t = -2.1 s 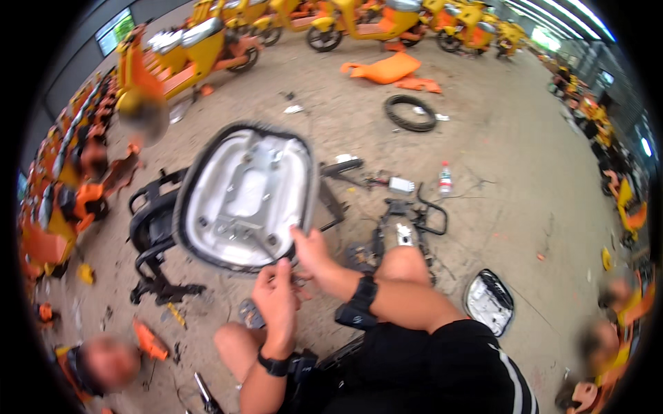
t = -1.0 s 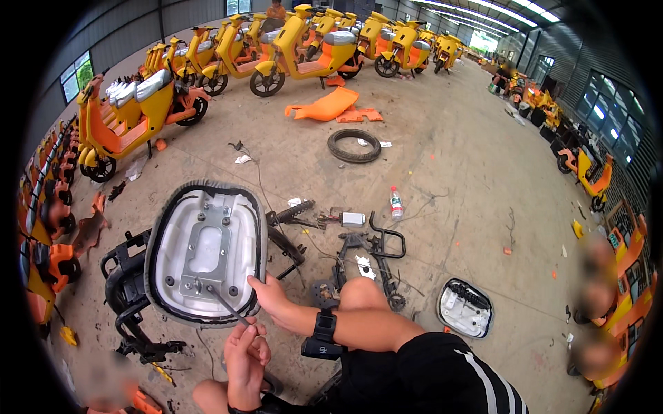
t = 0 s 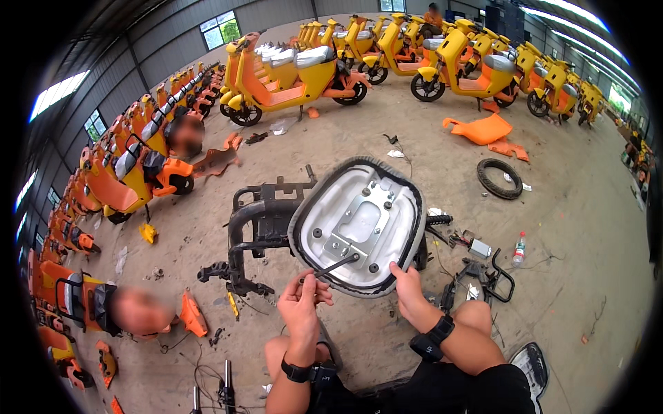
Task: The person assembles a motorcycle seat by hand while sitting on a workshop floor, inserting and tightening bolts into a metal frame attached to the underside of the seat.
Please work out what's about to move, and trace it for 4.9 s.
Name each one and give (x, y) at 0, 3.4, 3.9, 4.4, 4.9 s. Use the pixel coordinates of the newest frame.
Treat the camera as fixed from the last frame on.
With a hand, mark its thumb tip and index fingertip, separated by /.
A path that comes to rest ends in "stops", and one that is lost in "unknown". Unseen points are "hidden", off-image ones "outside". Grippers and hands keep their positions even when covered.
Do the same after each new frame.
grey scooter seat with white underside and metal bracket: (357, 227) (375, 224) (371, 223) (366, 223) (376, 224)
dark metal ring wrench: (331, 268) (346, 258) (341, 260) (311, 242) (377, 271)
left hand: (310, 276)/(313, 270) (311, 275)/(323, 271) (302, 270)/(314, 264) (294, 270)/(301, 260) (353, 293)/(356, 286)

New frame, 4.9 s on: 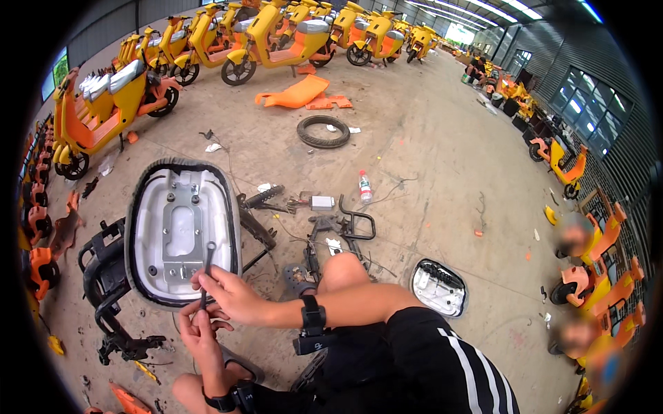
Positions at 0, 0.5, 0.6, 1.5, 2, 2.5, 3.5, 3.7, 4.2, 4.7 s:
grey scooter seat with white underside and metal bracket: (183, 232) (200, 256) (192, 263) (190, 257) (194, 259) (202, 259) (164, 243) (170, 248) (173, 251) (158, 251)
dark metal ring wrench: (206, 277) (230, 272) (226, 268) (238, 254) (240, 264) (242, 257) (147, 201) (182, 220) (252, 252) (238, 259)
left hand: (198, 309)/(198, 301) (177, 319)/(178, 319) (159, 321)/(163, 314) (181, 320)/(159, 309) (172, 317)/(153, 307) (178, 319)/(162, 314) (170, 319)/(179, 323) (164, 312)/(174, 319) (160, 318)/(168, 316) (147, 309)/(142, 304)
right hand: (200, 279)/(193, 283) (229, 242)/(224, 240) (227, 236)/(219, 237) (237, 235)/(232, 236) (240, 235)/(235, 236) (240, 231)/(232, 233) (133, 177)/(121, 187) (183, 180)/(165, 189) (240, 235)/(241, 251) (225, 240)/(226, 253)

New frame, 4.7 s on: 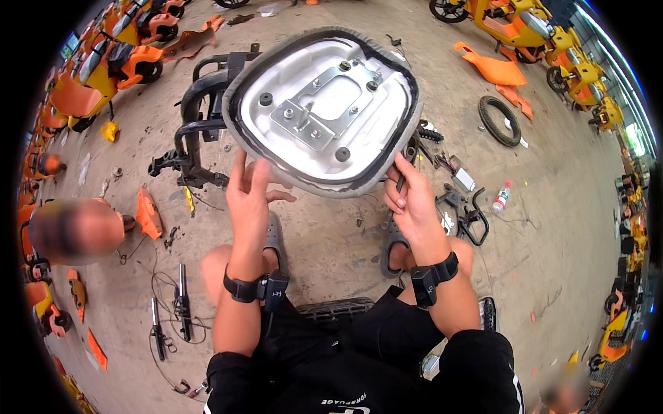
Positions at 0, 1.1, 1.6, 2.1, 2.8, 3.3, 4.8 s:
dark metal ring wrench: (401, 182) (357, 136) (342, 134) (341, 138) (339, 136) (339, 136) (333, 176)
left hand: (263, 160)/(254, 148) (325, 190)/(334, 195) (320, 197)/(327, 200) (317, 190)/(324, 202) (317, 190)/(323, 200) (318, 190)/(323, 199) (319, 192)/(326, 195)
right hand: (403, 154)/(394, 167) (342, 137)/(335, 126) (336, 138)/(327, 132) (325, 142)/(325, 133) (336, 136)/(322, 132) (335, 135)/(319, 130) (324, 176)/(343, 134)

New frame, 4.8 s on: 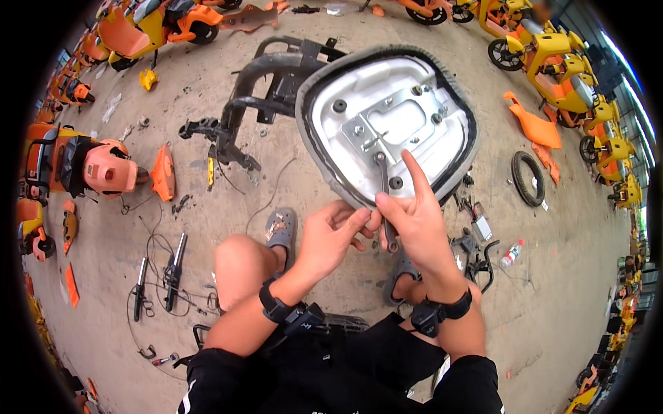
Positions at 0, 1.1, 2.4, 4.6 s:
dark metal ring wrench: (385, 199) (406, 163) (399, 183) (575, 297)
right hand: (381, 198)/(403, 160) (413, 170)/(410, 159) (406, 182)/(408, 158) (595, 327)/(597, 306)

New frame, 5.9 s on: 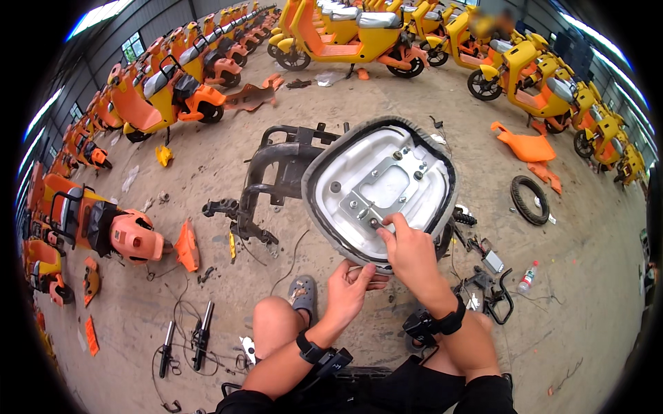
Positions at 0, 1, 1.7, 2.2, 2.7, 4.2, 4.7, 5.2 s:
dark metal ring wrench: (392, 231) (383, 251) (397, 224) (389, 216) (390, 223) (384, 238) (386, 240) (370, 237)
left hand: (369, 263)/(370, 262) (365, 262)/(364, 255) (365, 261)/(363, 259) (367, 260)/(365, 257) (367, 259)/(366, 256) (365, 256)/(366, 257) (364, 256)/(369, 256) (341, 249)/(347, 255)
right hand: (381, 231)/(388, 222) (381, 245)/(376, 229) (398, 228)/(390, 210) (401, 222)/(380, 211) (394, 226)/(382, 214) (387, 243)/(386, 222) (390, 246)/(385, 228) (366, 246)/(366, 224)

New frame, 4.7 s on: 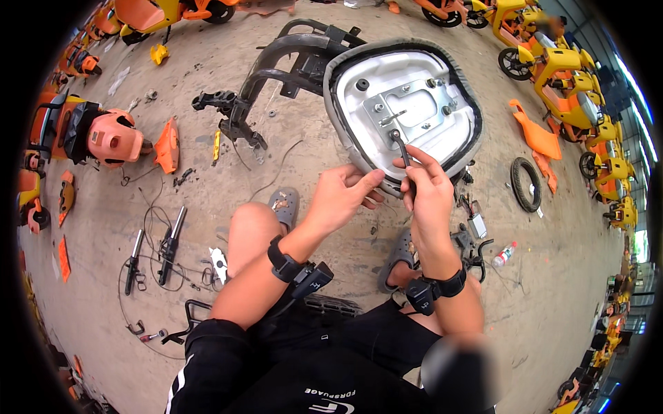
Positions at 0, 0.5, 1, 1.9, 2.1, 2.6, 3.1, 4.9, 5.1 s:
grey scooter seat with white underside and metal bracket: (403, 114) (409, 108) (399, 103) (413, 110) (415, 108) (413, 105) (415, 100) (414, 111) (414, 110)
dark metal ring wrench: (406, 161) (389, 153) (389, 153) (404, 162) (400, 158) (400, 174) (396, 177) (416, 136) (416, 138)
left hand: (380, 172)/(380, 175) (353, 158)/(354, 168) (325, 136)/(307, 131) (356, 122)/(340, 95) (354, 123)/(338, 97) (358, 127)/(337, 103) (363, 131)/(347, 107) (358, 123)/(349, 97) (356, 124)/(342, 95)
right hand: (410, 168)/(407, 149) (383, 162)/(388, 138) (381, 164)/(382, 136) (409, 179)/(416, 146) (398, 177)/(408, 144) (407, 166)/(407, 147) (403, 161)/(395, 147) (423, 138)/(406, 128) (415, 143)/(406, 129)

